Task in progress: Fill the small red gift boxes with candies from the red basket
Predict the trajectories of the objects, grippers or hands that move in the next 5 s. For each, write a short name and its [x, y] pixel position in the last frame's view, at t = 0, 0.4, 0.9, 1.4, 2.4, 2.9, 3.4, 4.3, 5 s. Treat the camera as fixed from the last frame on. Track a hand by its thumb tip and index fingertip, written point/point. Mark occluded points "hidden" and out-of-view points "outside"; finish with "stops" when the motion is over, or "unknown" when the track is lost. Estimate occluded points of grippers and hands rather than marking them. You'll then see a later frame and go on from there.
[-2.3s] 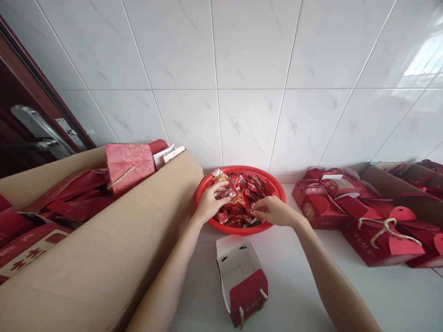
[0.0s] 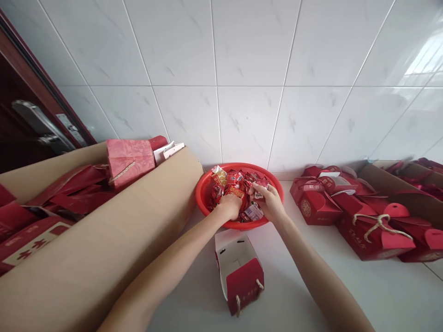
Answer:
long gold snack bar: hidden hidden hidden hidden [227, 192] [231, 204] [236, 199] stops
left hand: [237, 218]/[241, 213] [239, 189]/[244, 185] [241, 202]/[243, 198] unknown
right hand: [253, 183]/[255, 190] [256, 181]/[255, 185] [256, 181]/[258, 181] [259, 181]/[261, 182] [256, 180]/[257, 182] [252, 183]/[251, 183] [257, 180]/[257, 182] stops

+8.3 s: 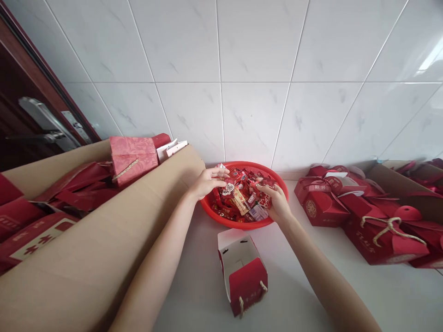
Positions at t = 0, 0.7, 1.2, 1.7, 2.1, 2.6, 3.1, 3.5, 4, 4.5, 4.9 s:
left hand: [226, 185]/[230, 174] [242, 182]/[244, 173] [219, 202]/[225, 201] [225, 221]/[225, 217] [232, 218]/[229, 215] [230, 197]/[234, 189] [217, 197]/[220, 192] [221, 196]/[224, 190] [224, 183]/[224, 172] [245, 185]/[246, 174] [246, 192]/[253, 188]
right hand: [256, 185]/[258, 180] [254, 184]/[254, 180] [256, 182]/[261, 185] [256, 182]/[260, 184] [264, 185]/[264, 185] [260, 183]/[265, 184] [260, 180]/[261, 181] [259, 181]/[262, 183] [258, 181]/[261, 182] [265, 173]/[258, 183] [255, 186]/[257, 182]

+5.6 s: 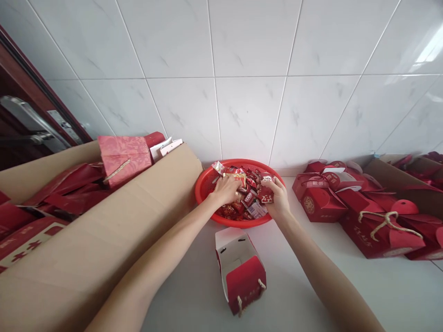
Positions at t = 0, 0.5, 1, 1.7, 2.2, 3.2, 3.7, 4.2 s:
long gold snack bar: [232, 179] [208, 187] stops
pale purple candy packet: [255, 209] [243, 201] [233, 195] [238, 195] stops
left hand: [235, 196]/[238, 188] [252, 214]/[256, 207] [226, 198]/[226, 196] [221, 178]/[224, 176] [214, 198]/[223, 185] [232, 201]/[242, 193] [236, 203]/[235, 201] [237, 186]/[239, 182]

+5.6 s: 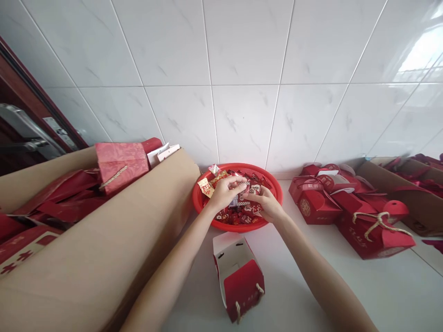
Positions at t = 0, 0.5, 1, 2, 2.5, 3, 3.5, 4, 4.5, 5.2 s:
small red gift box with rope handle: [239, 277] [239, 277] [242, 281] [233, 263] [237, 267] [237, 271] [238, 276] [237, 273] [235, 274] [233, 268]
handful of red wrapped candies: [253, 195] [251, 199] [254, 201] [239, 250] [239, 252] [235, 266] [227, 273] [233, 272] [230, 273] [234, 271]
left hand: [247, 182]/[246, 180] [229, 257]/[227, 259] [221, 273]/[238, 257] [216, 262]/[235, 241] [222, 266]/[236, 246] unknown
right hand: [242, 194]/[245, 187] [246, 192]/[248, 188] [249, 198]/[248, 186] [237, 265]/[229, 253] [235, 268]/[235, 244] [236, 256]/[241, 248] [232, 261]/[233, 251] [235, 270]/[237, 272] [238, 283]/[239, 285] [238, 260]/[222, 275]

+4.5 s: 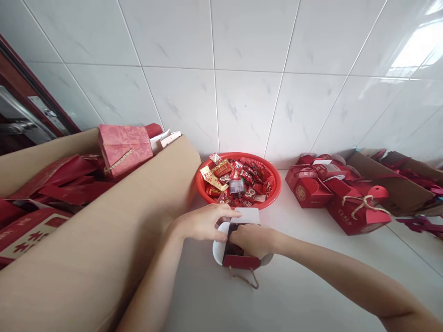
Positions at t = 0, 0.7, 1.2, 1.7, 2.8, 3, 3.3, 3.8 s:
handful of red wrapped candies: [235, 247] [242, 242] [247, 238] stops
red candy packets with white label: hidden hidden [247, 204] [221, 234] [272, 180] [274, 179] [274, 178] [264, 183]
left hand: [225, 240]/[242, 219] [233, 176]/[234, 174] [226, 180]/[225, 179] [226, 178]/[227, 170] [227, 204]/[235, 201] [224, 205]/[234, 203] [233, 196]/[237, 188] [249, 182]/[247, 165]
right hand: [243, 256]/[244, 257] [245, 235]/[231, 247] [246, 193]/[239, 190] [230, 216]/[223, 211] [267, 168]/[267, 166] [268, 167]/[268, 166] [272, 171]/[270, 163] [255, 176]/[259, 172]

